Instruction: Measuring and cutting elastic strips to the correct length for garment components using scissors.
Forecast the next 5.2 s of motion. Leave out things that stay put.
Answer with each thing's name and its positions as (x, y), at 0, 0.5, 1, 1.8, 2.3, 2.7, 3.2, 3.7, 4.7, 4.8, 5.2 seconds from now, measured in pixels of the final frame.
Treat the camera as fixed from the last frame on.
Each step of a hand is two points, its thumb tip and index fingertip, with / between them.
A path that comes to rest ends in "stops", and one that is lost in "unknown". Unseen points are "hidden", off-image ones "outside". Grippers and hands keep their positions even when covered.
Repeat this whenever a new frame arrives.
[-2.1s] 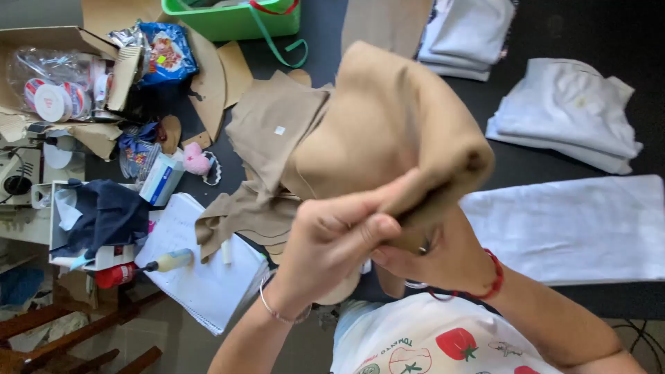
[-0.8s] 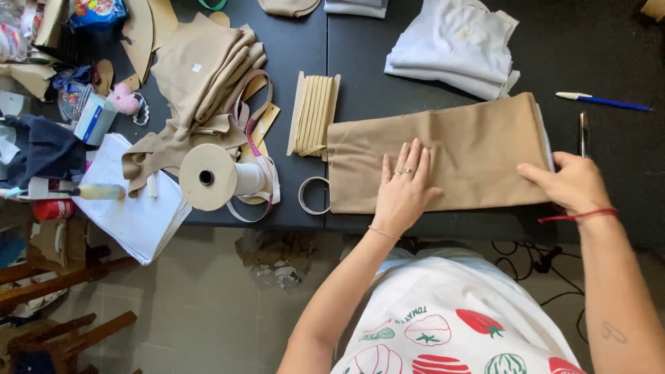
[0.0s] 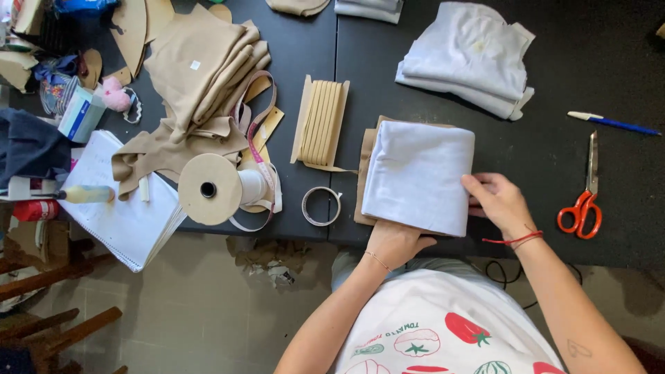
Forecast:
tan rectangular fabric: (367, 177) (381, 151) (397, 120) (471, 174) (455, 177) stops
white rectangular fabric: (421, 177) (444, 169) (437, 99) (370, 107) (365, 112) (359, 118) (359, 118) (359, 118) hidden hidden hidden
tan rectangular fabric: hidden hidden hidden hidden hidden (198, 64) (198, 36) (163, 41) (331, 70) (360, 97) (398, 118)
left hand: (442, 230)/(413, 240) (370, 233)/(384, 221) (305, 158)/(338, 140) (367, 157)/(367, 139) (259, 169)/(270, 149) (168, 90)/(172, 78) (200, 56)/(193, 59) (168, 46)/(172, 48) (177, 89)/(196, 74) (184, 97)/(204, 90) (426, 159)/(409, 167)
right hand: (460, 175)/(468, 177) (454, 178)/(449, 157) (487, 70)/(462, 61) (540, 217)/(582, 184) (422, 176)/(428, 144) (348, 118)/(352, 105) (239, 61)/(228, 52) (158, 43)/(193, 40) (339, 86)/(348, 58) (368, 113)/(375, 94) (402, 186)/(406, 160)

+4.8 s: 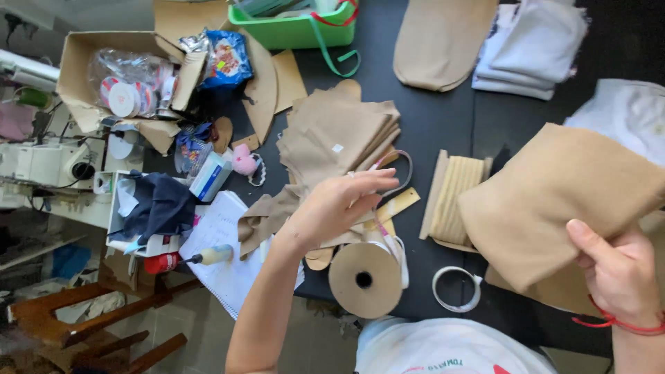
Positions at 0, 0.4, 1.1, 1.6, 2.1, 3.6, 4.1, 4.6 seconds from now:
white rectangular fabric: hidden hidden hidden hidden hidden (615, 263) outside outside
tan rectangular fabric: (556, 197) (664, 252) outside outside outside (630, 345) (571, 190) (430, 51)
tan bottle-shaped fabric piece: (442, 44) (442, 44) (442, 44) (442, 44) (442, 44) (442, 44) (456, 34) (472, 176)
left hand: (376, 201)/(395, 193) outside (614, 292)/(588, 254) (642, 302)/outside (569, 236)/(566, 238) (569, 231)/(553, 201) (447, 62)/(431, 78) (474, 192)/(450, 176)
right hand: (575, 220)/(578, 196) (637, 316)/(642, 286) outside outside outside (637, 285)/(616, 261) outside (484, 2)/(477, 1)

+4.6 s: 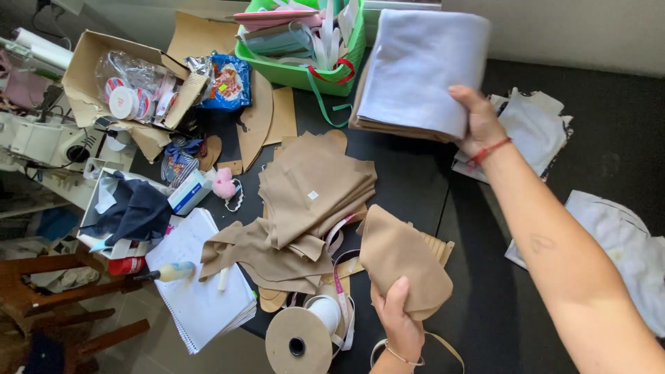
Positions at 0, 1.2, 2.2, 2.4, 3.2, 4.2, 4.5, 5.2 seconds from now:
white rectangular fabric: (424, 71) (405, 103) stops
tan bottle-shaped fabric piece: (405, 260) (561, 370) outside stops
tan bottle-shaped fabric piece: (260, 258) (260, 258) (260, 258) (260, 258) (269, 256) outside outside outside
left hand: (400, 278)/(389, 253) outside (391, 329)/(387, 304) (286, 253)/(300, 250) (276, 229)/(282, 226) outside outside/(506, 358) (486, 352)/(488, 337)
right hand: (452, 97)/(450, 92) outside outside (520, 351)/(523, 329) (398, 315)/(393, 297) outside outside outside

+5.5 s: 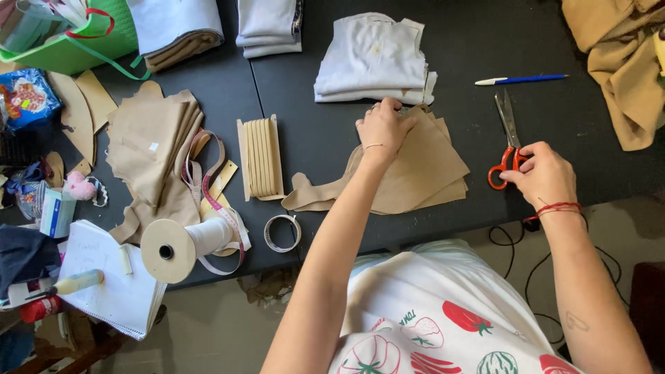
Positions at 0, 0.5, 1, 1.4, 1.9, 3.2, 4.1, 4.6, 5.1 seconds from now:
tan bottle-shaped fabric piece: (416, 166) (423, 166) (412, 177) (413, 179) (411, 149) (402, 171) stops
tan bottle-shaped fabric piece: (161, 208) (161, 208) (161, 208) (161, 208) (161, 208) (161, 208) (161, 208) (161, 208) (150, 222)
red-handled scissors: (512, 148) (495, 178) (462, 173) (464, 160) (541, 136) (493, 128) stops
left hand: (410, 120)/(397, 112) (424, 121)/(421, 126) (434, 141)/(433, 141) (443, 144)/(441, 143) (428, 175)/(428, 178) (319, 186)/(310, 187) (431, 189)/(424, 141) (170, 258)/(169, 229) (185, 218)/(175, 215)
right hand: (502, 175)/(523, 155) (488, 204)/(486, 198) (456, 200)/(448, 188) (447, 192)/(450, 175) (534, 164)/(541, 170) (439, 136)/(446, 132) (484, 125)/(488, 122) (420, 158)/(420, 155) (336, 171)/(333, 160)

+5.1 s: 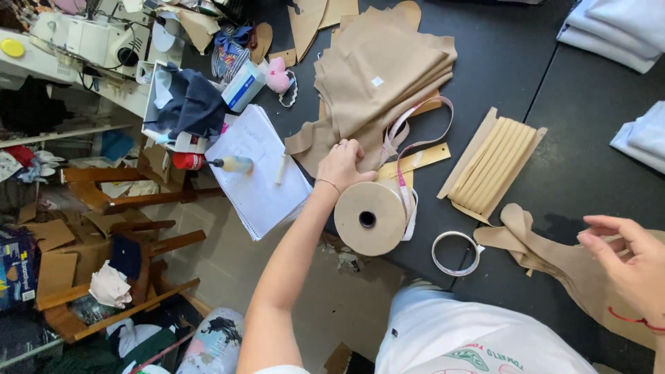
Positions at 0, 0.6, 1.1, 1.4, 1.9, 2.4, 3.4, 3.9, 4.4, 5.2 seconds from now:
tan bottle-shaped fabric piece: hidden hidden hidden hidden hidden hidden (579, 252) (616, 258) outside outside
tan bottle-shaped fabric piece: (592, 275) (592, 275) (592, 275) (592, 275) (592, 275) (583, 266) (563, 245) (603, 248) outside outside
tan bottle-shaped fabric piece: (324, 145) (336, 100) (603, 285) outside outside outside (574, 250) (611, 254) outside outside
tan fabric stack with sticker: (381, 73) (381, 73) (381, 73) (381, 73) (381, 73) (381, 73) (381, 73) (381, 73) (381, 73) (381, 51)
left hand: (372, 171)/(361, 160) (355, 140)/(354, 140) (617, 310)/(643, 318) (565, 237)/(564, 214) (610, 268)/(625, 265) (525, 239)/(531, 245) (571, 255)/(564, 249) (547, 307)/(555, 302) (344, 128)/(353, 119) (358, 29)/(352, 14)
right hand: (587, 237)/(588, 220) (595, 238)/(566, 214) (654, 292)/(641, 265) outside outside outside (601, 271)/(610, 287) (662, 283)/(652, 236) outside (554, 216)/(550, 198)

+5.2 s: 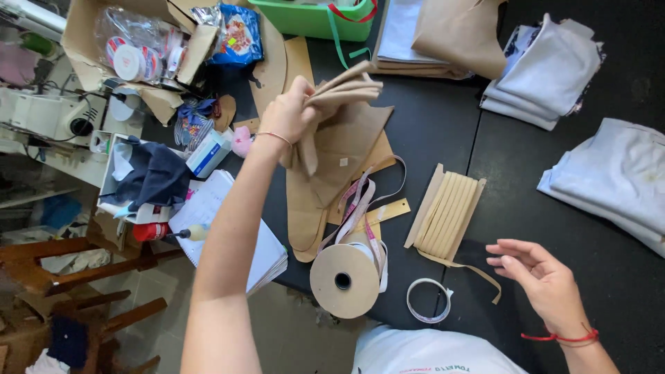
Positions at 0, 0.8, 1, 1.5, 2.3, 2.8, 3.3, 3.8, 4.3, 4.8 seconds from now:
tan fabric stack with sticker: (338, 125) (332, 128) (330, 127) (330, 121) (286, 181) (312, 225) (497, 169) (576, 212) (583, 208) (583, 208)
white fabric stack with yellow stain: (613, 177) (613, 177) (613, 177) (613, 177) outside outside (457, 12) (457, 12) hidden hidden
left hand: (315, 110)/(309, 98) (365, 169)/(352, 133) (370, 174)/(349, 131) (336, 156)/(353, 121) (261, 197)/(257, 170) (283, 261)/(291, 203) (566, 184)/(608, 141) (562, 290)/(601, 264) (480, 323)/(485, 319) (388, 300)/(376, 294)
right hand: (505, 260)/(499, 244) (529, 299)/(519, 282) (499, 284)/(490, 268) (507, 277)/(513, 247) outside (452, 35)/(440, 35) (641, 222)/(563, 228) outside (594, 322)/(588, 313) (416, 281)/(402, 270)

